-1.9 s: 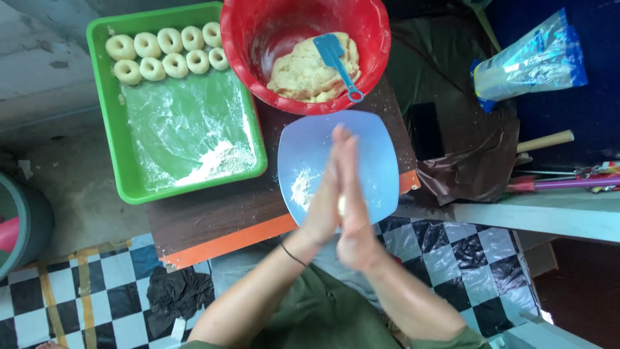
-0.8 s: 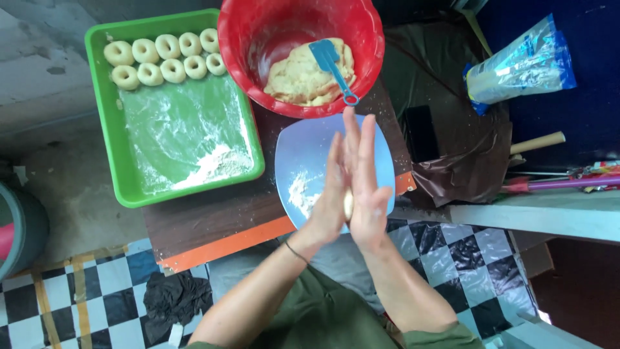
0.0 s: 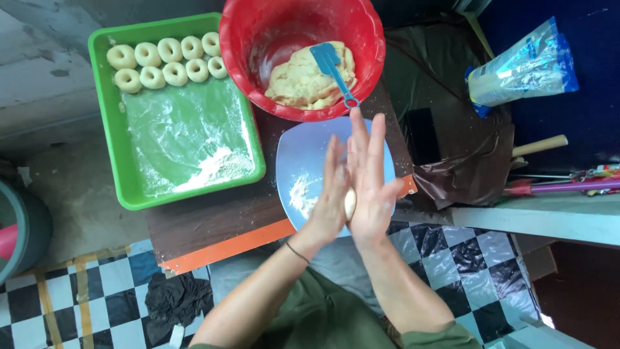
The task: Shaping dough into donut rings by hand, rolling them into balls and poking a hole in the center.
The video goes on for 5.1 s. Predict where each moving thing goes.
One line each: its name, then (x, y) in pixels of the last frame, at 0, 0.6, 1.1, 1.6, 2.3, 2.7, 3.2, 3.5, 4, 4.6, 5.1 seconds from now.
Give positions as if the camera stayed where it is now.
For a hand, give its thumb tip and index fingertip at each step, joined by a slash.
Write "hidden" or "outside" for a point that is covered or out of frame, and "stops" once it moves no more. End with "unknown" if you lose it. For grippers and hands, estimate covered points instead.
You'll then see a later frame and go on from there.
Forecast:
small piece of pale dough: (350, 204) (337, 205) (343, 203) (349, 200) (347, 187) (343, 187) (349, 203) (345, 188) (345, 194) stops
left hand: (340, 168)/(332, 134) (324, 159)/(324, 123) (351, 178)/(337, 136) (344, 164)/(325, 125) (362, 179)/(341, 130) (356, 176)/(336, 130) (343, 165)/(334, 130) (356, 182)/(355, 147) (337, 179)/(354, 148) (342, 160)/(327, 124) (334, 151)/(316, 115)
right hand: (394, 191)/(368, 116) (370, 218)/(345, 145) (397, 209)/(366, 126) (403, 198)/(369, 118) (403, 202)/(367, 129) (388, 207)/(356, 137) (387, 202)/(359, 133) (385, 183)/(376, 122) (357, 228)/(346, 135) (362, 212)/(332, 148) (409, 188)/(364, 122)

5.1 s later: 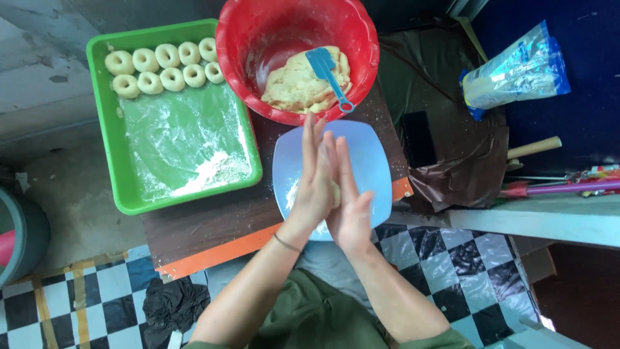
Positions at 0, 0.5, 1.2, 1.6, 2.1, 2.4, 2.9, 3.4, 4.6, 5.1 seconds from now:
small piece of pale dough: (335, 195) (347, 189) (344, 194) (342, 196) (342, 187) (341, 190) (339, 195) (338, 200) (341, 204) (346, 202)
left hand: (326, 149)/(308, 114) (365, 177)/(339, 124) (335, 173)/(322, 123) (331, 152)/(321, 120) (359, 176)/(338, 130) (336, 164)/(325, 130) (348, 167)/(337, 135) (328, 147)/(320, 118) (331, 148)/(330, 115) (330, 171)/(336, 130)
right hand: (399, 184)/(355, 120) (402, 194)/(357, 131) (390, 206)/(351, 136) (398, 191)/(346, 136) (385, 185)/(348, 145) (365, 197)/(359, 142) (386, 189)/(365, 123) (379, 218)/(347, 144) (370, 229)/(355, 145) (337, 238)/(341, 148)

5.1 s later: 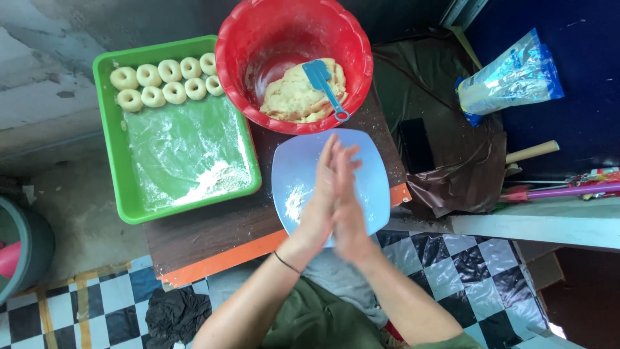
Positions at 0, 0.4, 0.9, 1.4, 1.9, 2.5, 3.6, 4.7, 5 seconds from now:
small piece of pale dough: (344, 207) (348, 206) (352, 204) (344, 202) (344, 205) (354, 207) (345, 192) (332, 203) (329, 206)
left hand: (327, 176)/(335, 137) (335, 172)/(336, 131) (345, 170)/(335, 135) (338, 148)/(328, 113) (336, 167)/(328, 126) (352, 175)/(333, 137) (358, 177)/(336, 133) (346, 175)/(326, 130) (318, 155)/(319, 120)
right hand: (334, 241)/(338, 154) (355, 220)/(348, 147) (390, 196)/(365, 128) (388, 214)/(357, 146) (388, 214)/(360, 141) (408, 204)/(376, 127) (392, 211)/(366, 137) (388, 214)/(360, 140) (367, 225)/(349, 146)

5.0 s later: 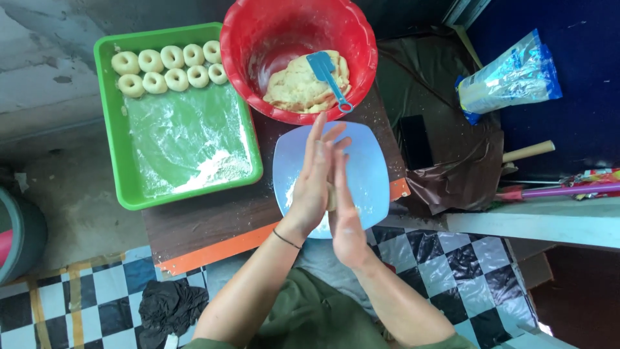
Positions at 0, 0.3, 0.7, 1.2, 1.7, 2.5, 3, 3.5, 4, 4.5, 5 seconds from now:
small piece of pale dough: (331, 198) hidden hidden hidden hidden (337, 192) (331, 188) (340, 214) (325, 211) (295, 192) (294, 192)
left hand: (321, 147)/(322, 114) (314, 169)/(355, 140) (298, 163)/(339, 146) (307, 210)/(359, 164) (299, 175)/(327, 149) (329, 184)/(343, 172) (307, 172)/(338, 155) (320, 176)/(356, 167) (298, 167)/(338, 142) (297, 167)/(296, 153) (268, 157)/(301, 147)
right hand: (371, 215)/(352, 139) (319, 218)/(325, 144) (287, 242)/(298, 176) (298, 215)/(306, 151) (293, 227)/(294, 173) (352, 171)/(358, 127) (321, 198)/(334, 169) (340, 239)/(329, 188) (328, 205)/(328, 181) (341, 190)/(338, 182) (342, 216)/(334, 205)

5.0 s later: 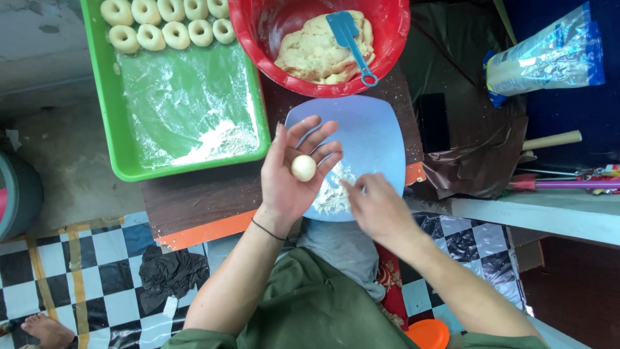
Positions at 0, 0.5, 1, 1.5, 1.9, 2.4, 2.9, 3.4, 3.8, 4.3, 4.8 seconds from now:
small piece of pale dough: (303, 168) (322, 168) (335, 175) (338, 177) (340, 178) (341, 179) (342, 184) (341, 185) (318, 169) (312, 165) (327, 175)
left hand: (276, 126)/(314, 118) (303, 128)/(338, 123) (314, 141)/(363, 126) (319, 139)/(368, 134) (327, 141)/(372, 143) (321, 136)/(367, 142) (305, 133)/(350, 136) (337, 145)/(362, 147) (302, 138)/(327, 138) (297, 133)/(324, 131) (318, 142)/(342, 145)
right hand: (351, 196)/(343, 184) (356, 197)/(334, 176) (332, 187)/(339, 165) (331, 187)/(335, 168) (334, 187)/(335, 178) (335, 190)/(337, 180) (337, 191)/(338, 185) (337, 195)/(336, 164) (365, 174)/(357, 167) (349, 197)/(336, 187) (342, 191)/(324, 175)

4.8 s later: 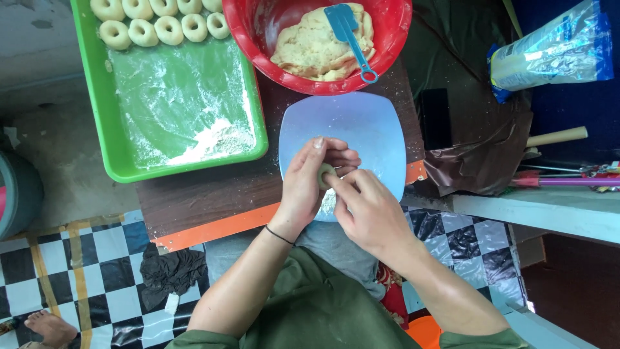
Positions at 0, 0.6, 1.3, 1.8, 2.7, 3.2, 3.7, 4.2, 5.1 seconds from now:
small piece of pale dough: (326, 175) (334, 176) (330, 173) (332, 177) (334, 183) (336, 183) (346, 176) (346, 180) (336, 171)
left hand: (318, 141)/(342, 144) (329, 151)/(345, 150) (327, 151)/(350, 168) (334, 153)/(346, 179) (338, 153)/(348, 179) (319, 144)/(356, 145) (346, 183)/(347, 171) (340, 181)/(347, 182) (333, 179)/(336, 176)
right hand: (342, 192)/(323, 175) (340, 203)/(330, 177) (326, 229)/(320, 171) (325, 234)/(320, 172) (343, 206)/(330, 187) (333, 189)/(341, 173) (346, 181)/(351, 156) (343, 186)/(343, 165) (342, 177)/(342, 156)

